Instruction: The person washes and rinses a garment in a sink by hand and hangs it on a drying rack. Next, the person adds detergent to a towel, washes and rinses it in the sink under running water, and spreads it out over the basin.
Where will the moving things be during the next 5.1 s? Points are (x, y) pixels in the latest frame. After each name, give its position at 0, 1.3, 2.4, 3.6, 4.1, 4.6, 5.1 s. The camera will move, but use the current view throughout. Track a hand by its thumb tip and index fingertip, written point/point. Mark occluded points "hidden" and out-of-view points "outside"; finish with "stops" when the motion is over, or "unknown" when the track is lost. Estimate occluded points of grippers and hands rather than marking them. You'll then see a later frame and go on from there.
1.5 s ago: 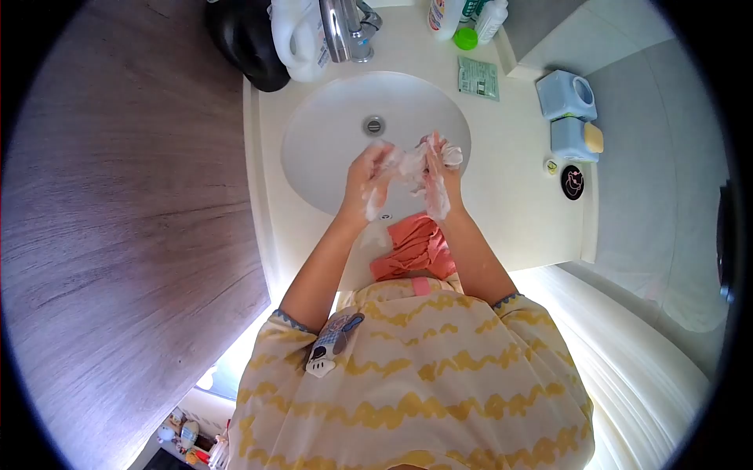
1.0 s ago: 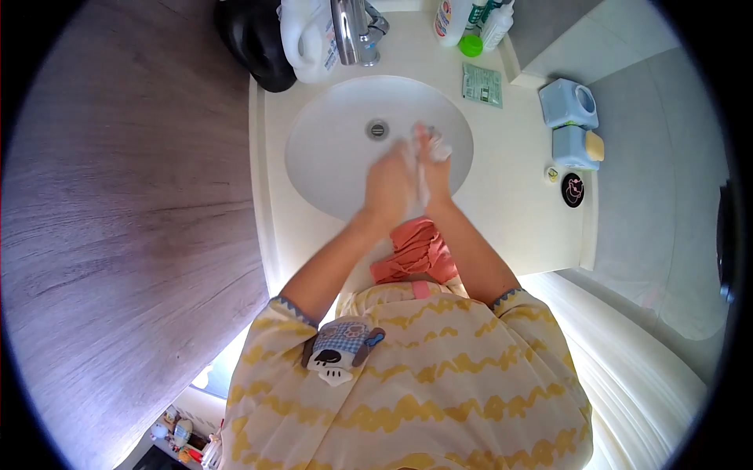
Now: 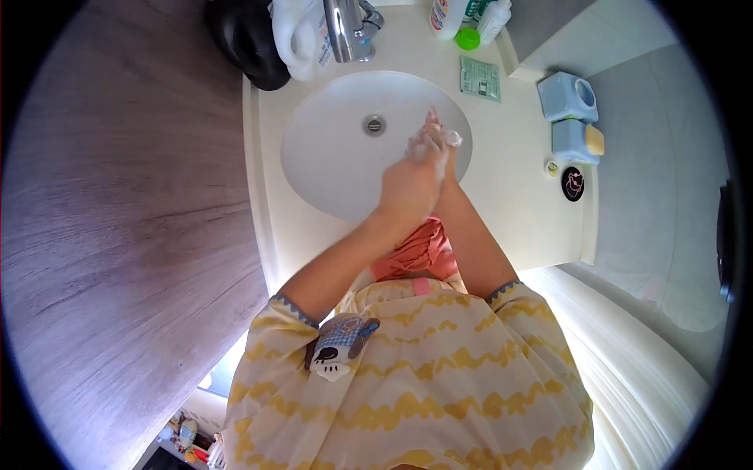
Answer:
small white garment: (433, 146) (414, 145) (431, 144) (427, 156) (403, 170) (389, 164) (401, 165)
left hand: (435, 161)/(424, 154) (404, 135)/(390, 135) (419, 156)/(406, 163) (412, 139)/(409, 127) (369, 138)/(387, 155) (379, 159)/(380, 152) (387, 166)/(386, 154)
right hand: (431, 120)/(420, 117) (402, 130)/(401, 121) (418, 120)/(411, 114) (416, 127)/(403, 123) (434, 136)/(420, 139) (439, 135)/(420, 137) (416, 153)/(413, 149)

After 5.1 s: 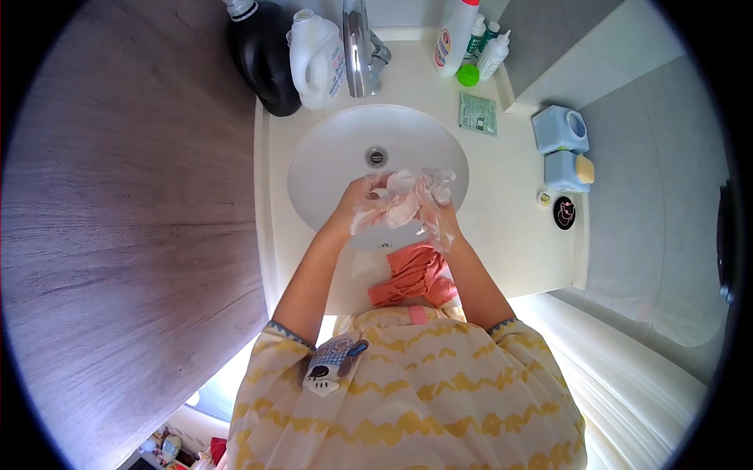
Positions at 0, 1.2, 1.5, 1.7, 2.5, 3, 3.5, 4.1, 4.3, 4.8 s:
small white garment: (402, 195) (394, 191) (408, 199) (396, 188) (387, 191) (392, 190) (399, 198) (422, 197) (404, 193) (415, 181)
left hand: (390, 195)/(389, 184) (375, 194)/(382, 182) (407, 213)/(411, 200) (378, 185)/(382, 192) (367, 174)/(369, 183) (366, 167)/(374, 178) (387, 177)/(389, 185) (406, 198)/(406, 197) (407, 188)/(403, 187) (410, 177)/(398, 167)
right hand: (417, 184)/(413, 180) (460, 170)/(431, 151) (442, 178)/(411, 162) (441, 175)/(406, 166) (402, 198)/(402, 194) (402, 196)/(405, 187) (413, 186)/(410, 186) (430, 159)/(417, 176) (410, 156)/(397, 173) (416, 150)/(406, 154)

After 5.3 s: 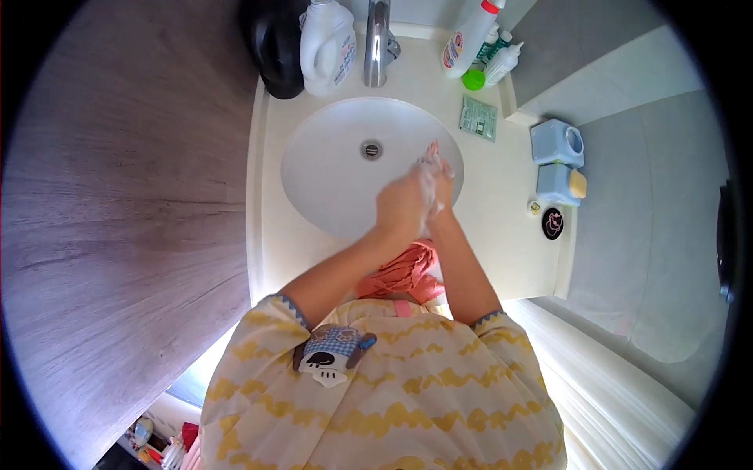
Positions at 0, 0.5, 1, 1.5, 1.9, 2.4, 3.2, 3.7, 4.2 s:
small white garment: (428, 182) (401, 190) (370, 171) (395, 173) (401, 184) (419, 180) (417, 166) (411, 157) (420, 149)
left hand: (424, 180)/(415, 176) (396, 157)/(393, 154) (315, 134)/(347, 136) (381, 190)/(387, 179) (382, 185)/(384, 181) (410, 165)/(408, 176) (410, 143)/(408, 137) (411, 146)/(408, 140) (428, 155)/(407, 126)
right hand: (421, 157)/(413, 159) (417, 160)/(406, 172) (392, 195)/(398, 186) (411, 182)/(414, 169) (437, 172)/(429, 168) (426, 153)/(408, 137) (409, 158)/(404, 138) (390, 159)/(399, 128) (394, 152)/(411, 128)

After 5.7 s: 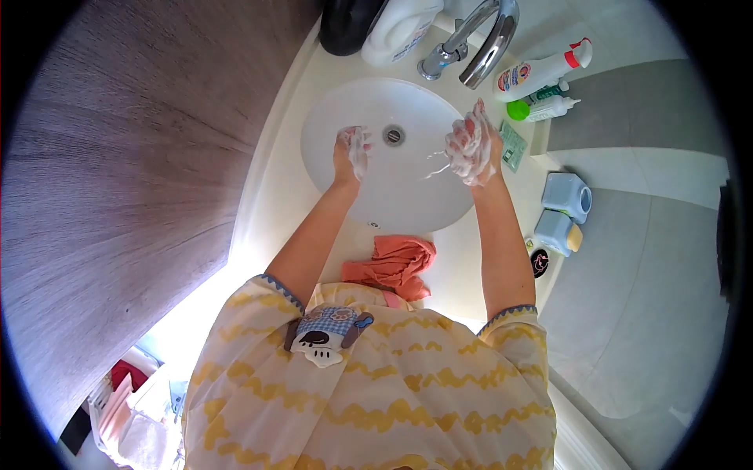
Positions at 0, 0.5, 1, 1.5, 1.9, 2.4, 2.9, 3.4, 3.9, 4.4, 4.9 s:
small white garment: (467, 146) (473, 141) (414, 170) (372, 167) stops
chrome faucet handle: (459, 48) (459, 48) (459, 48) (473, 73) (460, 62) stops
left hand: (359, 127)/(361, 127) (357, 128)/(362, 125) (413, 174)/(415, 148) (381, 165)/(374, 152) (384, 162)/(375, 149) (380, 159)/(373, 149) stops
right hand: (482, 102)/(473, 127) (489, 102)/(476, 119) (421, 157)/(408, 154) (465, 57)/(471, 74) (459, 38)/(465, 58) (463, 40)/(467, 59) (464, 37)/(467, 58) (462, 40)/(467, 58) (464, 39)/(468, 58) (458, 36)/(462, 52) (460, 35)/(464, 50)

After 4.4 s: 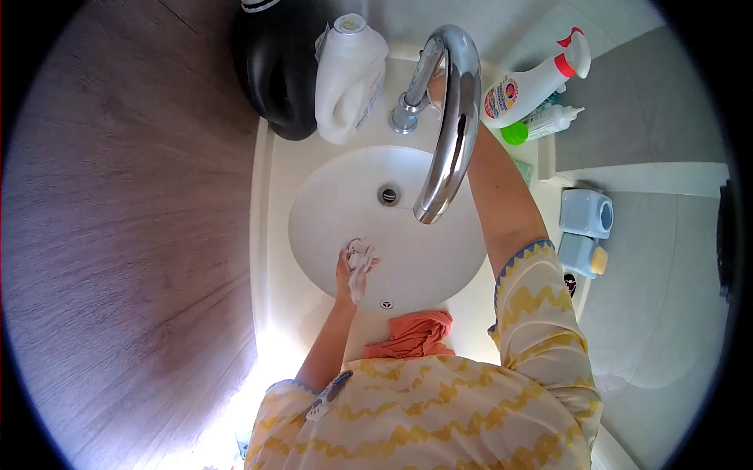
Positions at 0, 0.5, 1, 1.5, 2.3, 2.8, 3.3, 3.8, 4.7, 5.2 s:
small white garment: (359, 255) (363, 255) (343, 261) (329, 273) (393, 236) (406, 249) (402, 236) (398, 239) (439, 244) (422, 257)
left hand: (368, 250)/(361, 240) (373, 250)/(364, 240) (348, 255)/(341, 246) (339, 267)/(328, 258) (402, 221)/(396, 221) (408, 233)/(402, 228) (399, 221)/(389, 213) (397, 234)/(385, 217) (346, 250)/(345, 242) (339, 253)/(342, 243)
right hand: (421, 67)/(433, 82) (423, 67)/(434, 82) (369, 262)/(374, 253) (386, 207)/(365, 208) (438, 253)/(420, 244) (414, 240)/(396, 233) (394, 228)/(382, 219) (402, 230)/(381, 225) (443, 213)/(434, 229) (422, 234)/(421, 243)

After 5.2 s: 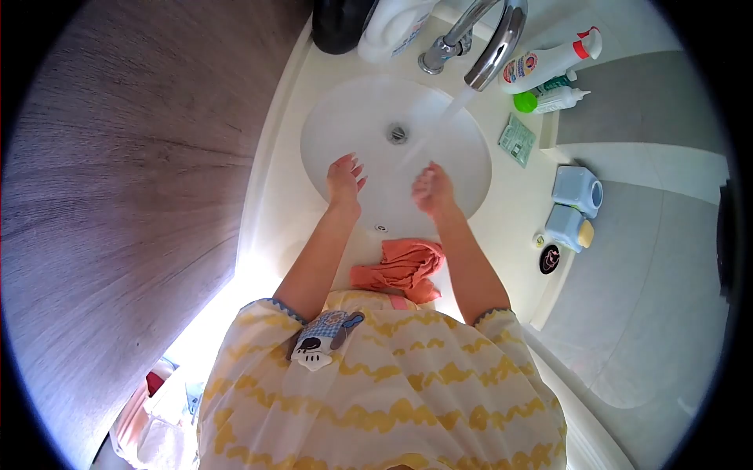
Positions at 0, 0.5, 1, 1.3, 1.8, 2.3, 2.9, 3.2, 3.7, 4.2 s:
small white garment: (426, 186) (389, 168) (420, 183) (404, 186) (422, 187) (429, 203) (365, 162) (393, 185) (397, 172) (404, 174)
left hand: (348, 161)/(352, 155) (356, 162)/(363, 160) (402, 153)/(406, 158) (405, 187)/(404, 180) (390, 174)/(389, 181) (416, 185)/(418, 194) (354, 150)/(356, 159) (388, 171)/(383, 171) (381, 169)/(388, 157) (382, 175)/(394, 156)
right hand: (430, 163)/(428, 171) (402, 158)/(395, 159) (433, 174)/(424, 174) (417, 174)/(404, 173) (458, 187)/(445, 183) (444, 195)/(440, 191) (406, 174)/(395, 173) (399, 170)/(393, 173) (409, 171)/(414, 168) (426, 171)/(426, 169)

